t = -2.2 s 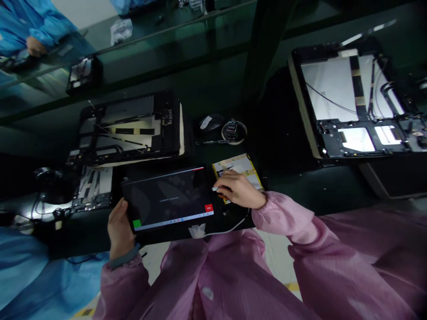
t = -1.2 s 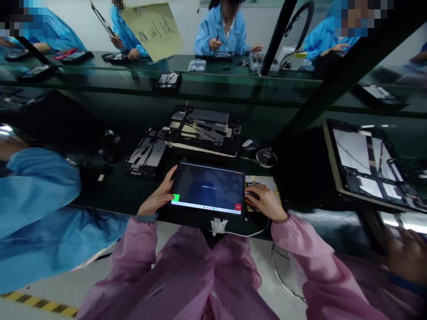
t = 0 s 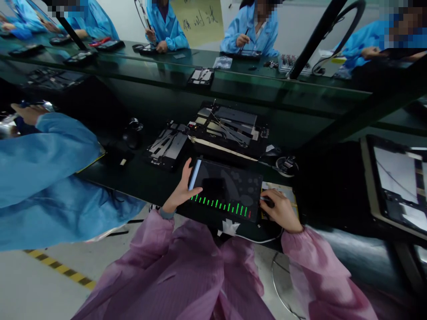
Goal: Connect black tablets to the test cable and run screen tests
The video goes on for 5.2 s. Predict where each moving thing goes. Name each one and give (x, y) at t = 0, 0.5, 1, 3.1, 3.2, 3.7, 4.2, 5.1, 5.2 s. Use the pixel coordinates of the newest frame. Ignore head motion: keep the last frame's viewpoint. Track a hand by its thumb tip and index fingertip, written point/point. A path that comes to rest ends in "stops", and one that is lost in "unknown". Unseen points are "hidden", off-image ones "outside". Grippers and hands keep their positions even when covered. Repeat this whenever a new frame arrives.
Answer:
white test cable: (268, 240) (272, 240) (270, 244) (270, 248) (270, 248) (270, 248) (278, 252) (292, 258) (292, 258)
left hand: (203, 186)/(191, 158) (209, 191)/(200, 162) (193, 173)/(192, 160) (193, 174)/(188, 161) (193, 174)/(188, 161) (194, 175)/(187, 161) (210, 188)/(212, 175) (281, 235)/(283, 235) (279, 233)/(284, 233)

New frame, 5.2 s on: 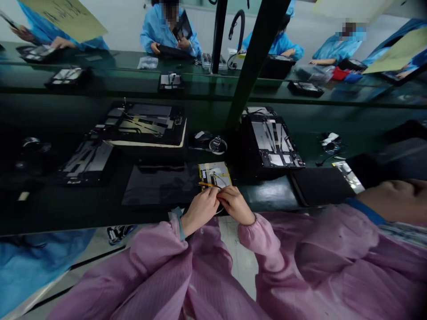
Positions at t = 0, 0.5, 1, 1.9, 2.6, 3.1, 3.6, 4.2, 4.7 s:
white test cable: (219, 211) (182, 211) stops
left hand: (214, 197)/(218, 196) (201, 191)/(203, 178) (154, 187)/(153, 174) (154, 187)/(153, 175) (153, 187)/(153, 174) (197, 180)/(198, 182) (195, 181)/(198, 181) (175, 178)/(181, 169) (111, 190)/(108, 175)
right hand: (218, 198)/(215, 198) (227, 178)/(220, 178) (206, 178)/(206, 176) (207, 176)/(206, 175) (207, 176)/(205, 175) (201, 178)/(204, 174) (201, 177)/(202, 171) (201, 176)/(199, 175) (187, 176)/(190, 169)

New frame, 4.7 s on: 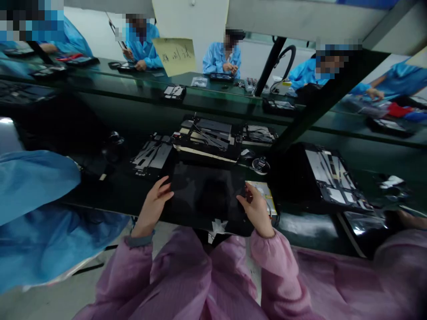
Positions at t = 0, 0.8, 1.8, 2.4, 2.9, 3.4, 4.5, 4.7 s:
black tablet: (206, 195) (197, 195) (211, 210) (198, 92) (165, 113) stops
black tablet with open back: (153, 155) (153, 155) (153, 155) (156, 156) (166, 158) (162, 155) (201, 181) (201, 181)
blue pen: hidden hidden hidden hidden hidden hidden (300, 231) (283, 240)
left hand: (174, 191)/(170, 177) (176, 196)/(175, 184) unknown
right hand: (239, 194)/(241, 187) (225, 210)/(225, 201) (255, 218)/(255, 208) (223, 94)/(226, 95) (203, 114)/(202, 114) (191, 160)/(192, 160) (311, 241)/(301, 230) (301, 254)/(284, 238)

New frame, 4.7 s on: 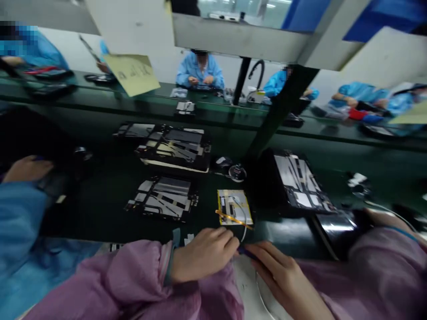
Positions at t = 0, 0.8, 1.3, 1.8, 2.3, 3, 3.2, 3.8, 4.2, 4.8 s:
stack of open-backed tablets with foam sheets: (176, 147) (176, 147) (172, 142) (174, 143) (171, 138) (172, 146) (173, 145) (173, 136) (172, 136) (174, 146)
blue pen: (246, 252) (223, 145) (245, 147) (225, 159) (220, 157) (227, 164) (226, 165) (223, 156) (219, 156) (222, 164)
left hand: (235, 252)/(232, 251) (188, 163)/(187, 159) (184, 154)/(183, 152) (187, 158)/(183, 151) (184, 148)/(179, 142) (191, 167)/(190, 155) (193, 168)/(191, 153) (192, 154)/(185, 136) (191, 156)/(187, 139) (191, 169)/(198, 155)
right hand: (260, 266)/(245, 250) (199, 146)/(203, 155) (221, 138)/(221, 147) (211, 146)/(208, 146) (202, 153)/(202, 161) (212, 156)/(212, 154) (213, 158)/(214, 156) (204, 157)/(206, 160) (202, 158)/(203, 162) (211, 160)/(210, 157)

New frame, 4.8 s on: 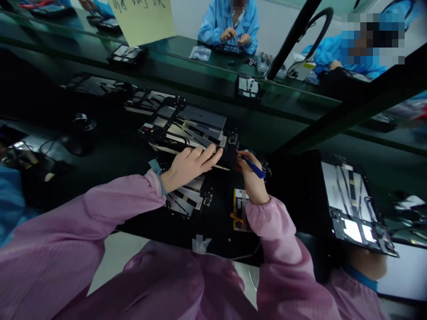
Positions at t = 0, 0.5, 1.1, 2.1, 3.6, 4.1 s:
stack of open-backed tablets with foam sheets: (191, 132) (192, 131) (191, 119) hidden (184, 129) (176, 124)
blue pen: (252, 166) (258, 165) (248, 159) hidden (243, 159) (238, 159)
left hand: (211, 166)/(222, 150) (211, 163)/(226, 152) (213, 157)/(216, 129) (206, 176)/(211, 174) (189, 161)/(185, 170) (176, 155)/(170, 167)
right hand: (238, 158)/(237, 153) (240, 157)/(240, 153) (227, 154)/(227, 157) unknown

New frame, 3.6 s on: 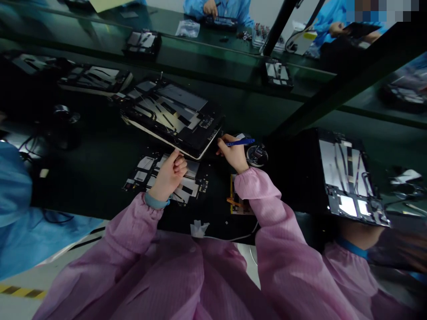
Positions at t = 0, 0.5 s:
stack of open-backed tablets with foam sheets: (173, 114) (163, 108)
left hand: (181, 148)/(178, 157) (167, 142)/(162, 155)

